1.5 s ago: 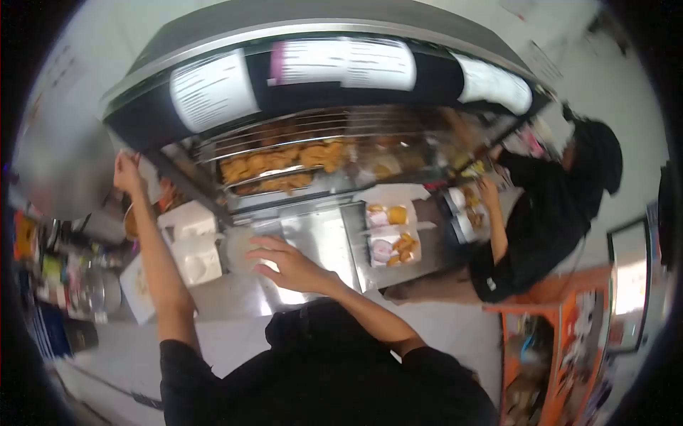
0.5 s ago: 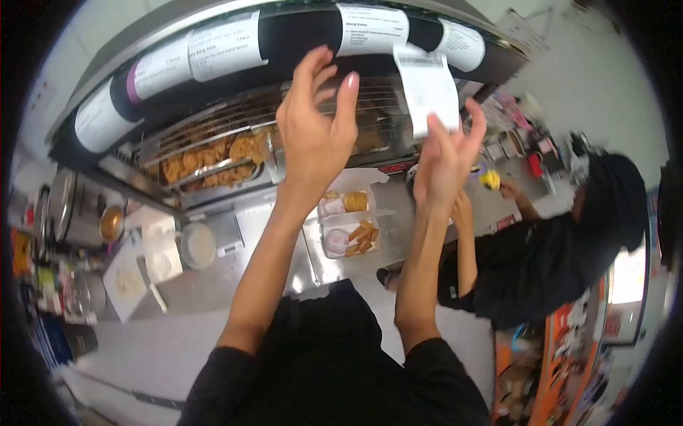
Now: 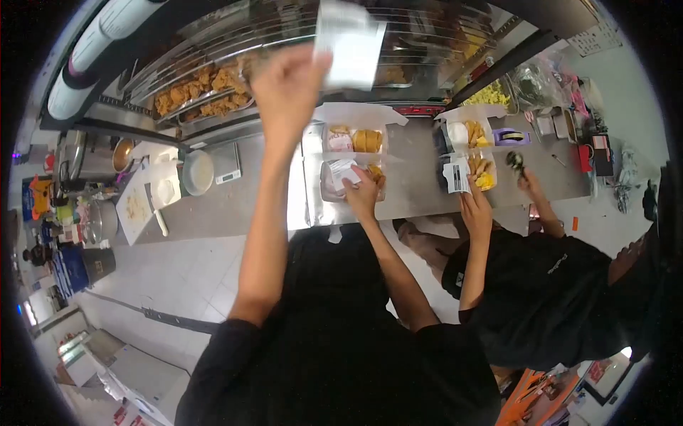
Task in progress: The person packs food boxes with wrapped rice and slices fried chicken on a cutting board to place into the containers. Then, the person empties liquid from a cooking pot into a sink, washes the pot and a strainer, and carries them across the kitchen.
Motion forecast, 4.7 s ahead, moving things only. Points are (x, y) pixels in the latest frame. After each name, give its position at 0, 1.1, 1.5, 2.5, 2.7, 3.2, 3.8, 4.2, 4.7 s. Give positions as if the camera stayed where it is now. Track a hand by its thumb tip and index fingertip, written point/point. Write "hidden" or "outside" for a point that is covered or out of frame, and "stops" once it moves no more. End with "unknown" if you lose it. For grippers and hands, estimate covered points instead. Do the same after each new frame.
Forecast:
white paper order receipt: (349, 47) (340, 137) (335, 138) (331, 140) (331, 140) (331, 140) hidden hidden hidden
sliding glass warmer door: (315, 69) (315, 69) (315, 53) (212, 91) (213, 85) (222, 74) (222, 74) hidden hidden
left hand: (329, 58)/(319, 53) (278, 143)/(275, 140) (248, 73)/(237, 75) (132, 129)/(130, 143) (129, 130)/(129, 144) (192, 266)/(192, 260) (197, 294)/(202, 291) (200, 328)/(195, 320) (161, 329)/(170, 327)
right hand: (345, 179)/(351, 168) (348, 130)/(344, 125) (342, 129)/(343, 121) (304, 98)/(304, 91) (271, 195)/(270, 188) (53, 115)/(44, 113) (50, 112)/(54, 97) (160, 285)/(160, 279) (156, 269)/(162, 266)

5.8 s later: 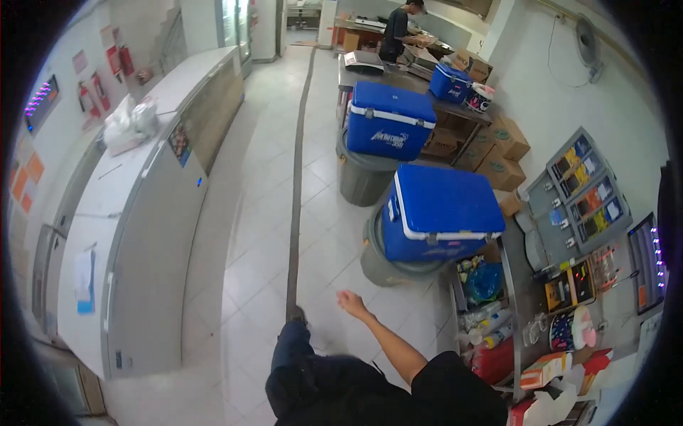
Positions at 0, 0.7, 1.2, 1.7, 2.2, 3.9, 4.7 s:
left hand: (273, 406)/(274, 407) (242, 171)/(239, 176) (252, 118)/(251, 123) (298, 48)/(296, 52) (298, 55)/(295, 60) (383, 26)/(383, 29) (383, 33)/(383, 33)
right hand: (339, 293)/(339, 296) (311, 156)/(313, 160) (308, 105)/(309, 109) (315, 57)/(315, 60) (331, 36)/(331, 38) (351, 46)/(350, 48) (384, 37)/(384, 38)

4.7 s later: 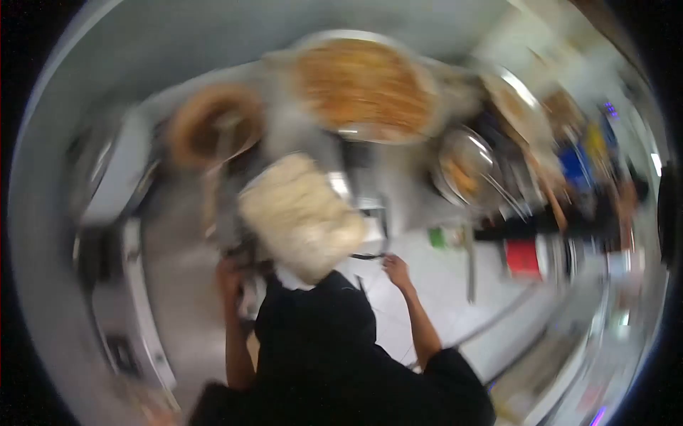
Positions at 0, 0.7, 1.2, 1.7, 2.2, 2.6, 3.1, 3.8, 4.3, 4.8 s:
copper-colored wok with long handle: (217, 126) (217, 126) (217, 126) (150, 188) (111, 352) (118, 383) (114, 365) hidden hidden hidden
long-handled spatula: (224, 138) (224, 138) (224, 138) (217, 151) (151, 271) (124, 370) (120, 366) hidden hidden hidden
left hand: (240, 266)/(237, 261) (222, 264)/(222, 262) (242, 336)/(240, 332) (233, 378)/(232, 377) (232, 384)/(231, 381) (248, 394)/(246, 393) (257, 395)/(254, 393) (256, 325)/(251, 323) (234, 324)/(229, 325) (240, 330)/(237, 329)
right hand: (385, 256)/(381, 255) (339, 338)/(339, 331) (211, 227)/(216, 224) (196, 205)/(198, 210) (197, 346)/(213, 346) (163, 387)/(172, 383) (145, 378)/(152, 377) (267, 304)/(270, 305) (226, 275)/(227, 275) (273, 296)/(274, 295)

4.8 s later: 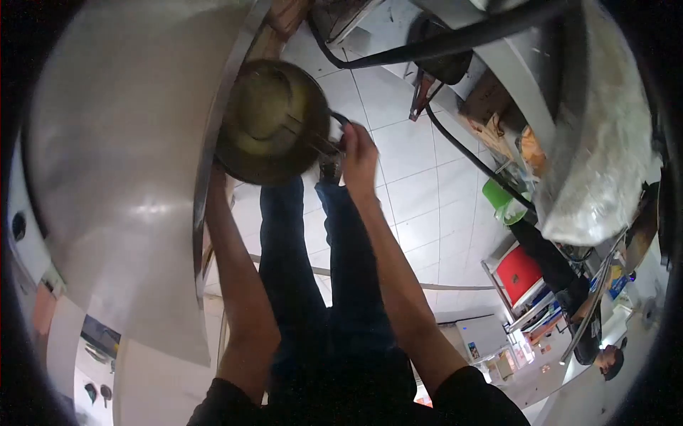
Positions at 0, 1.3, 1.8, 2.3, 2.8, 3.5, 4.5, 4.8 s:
metal cooking pot with black handles: (271, 121) outside (165, 417) (108, 386) (68, 344) (39, 305) hidden hidden
wire mesh strainer: (265, 104) outside (170, 418) (112, 388) (68, 358) hidden hidden hidden
left hand: (213, 145)/(207, 137) (216, 422)/(220, 423) (183, 413)/(185, 414) (125, 394)/(125, 394) (82, 356)/(81, 355) (47, 316)/(46, 314) unknown
right hand: (349, 124)/(345, 122) outside (153, 421)/(142, 419) (106, 392)/(102, 393) (62, 355)/(60, 352) unknown

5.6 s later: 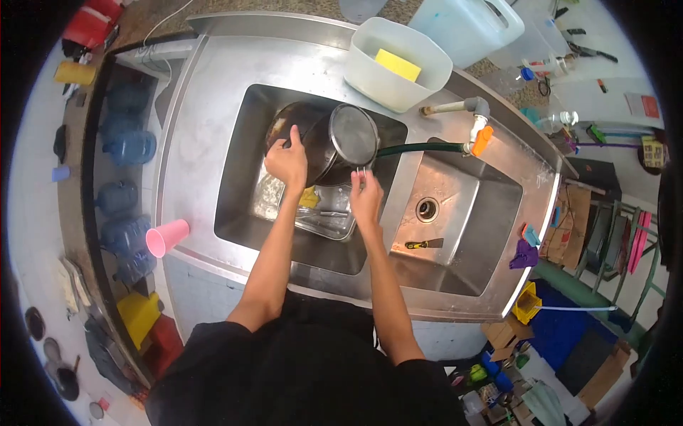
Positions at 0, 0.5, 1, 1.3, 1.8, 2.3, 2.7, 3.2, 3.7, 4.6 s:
metal cooking pot with black handles: (307, 142) (302, 147) (320, 158) (315, 148) (257, 166) (272, 127) (229, 151) (172, 313) (136, 340) (95, 307)
wire mesh strainer: (353, 134) (324, 102) (344, 123) (326, 143) (341, 160) (367, 154) (396, 148) (179, 297) (144, 342) (95, 307)
green faucet hose: (418, 147) (397, 136) (409, 146) (414, 140) stops
left hand: (298, 122)/(286, 138) (257, 137)/(264, 152) (282, 163)/(286, 169) (270, 160)/(275, 168) (236, 175)/(241, 188) (286, 205)/(267, 223) (214, 266)/(217, 269) (164, 359)/(174, 365) (154, 368)/(156, 370) (102, 325)/(101, 322)
right hand: (354, 170)/(359, 172) (329, 137)/(328, 136) (338, 160)/(329, 161) (338, 183)/(336, 177) (340, 187)/(336, 187) (342, 189)/(330, 188) (392, 214)/(389, 200) (201, 372)/(203, 362) (135, 346)/(134, 333) (79, 334)/(79, 330)

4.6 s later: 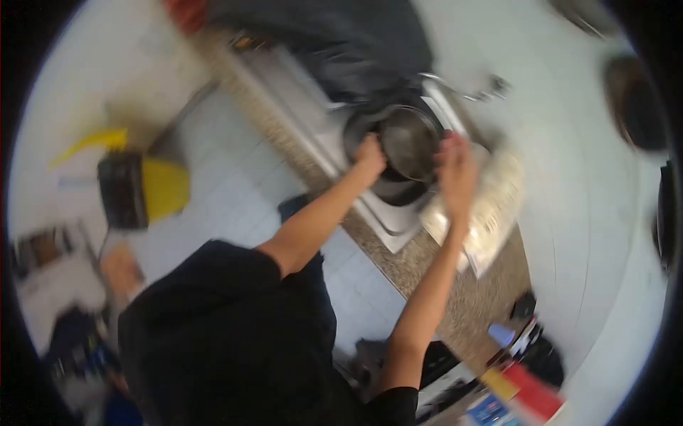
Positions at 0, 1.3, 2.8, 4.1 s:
metal cooking pot with black handles: (408, 144) (457, 193) hidden hidden
wire mesh strainer: (406, 144) (459, 191) hidden hidden
pink plastic cup: outside outside outside (483, 420)
left hand: (370, 131)/(378, 138) (509, 141)/(499, 116) (469, 384)/(468, 379) (486, 423)/(495, 418)
right hand: (449, 139)/(449, 133) (454, 314)/(459, 312) outside (489, 423)/(494, 423)

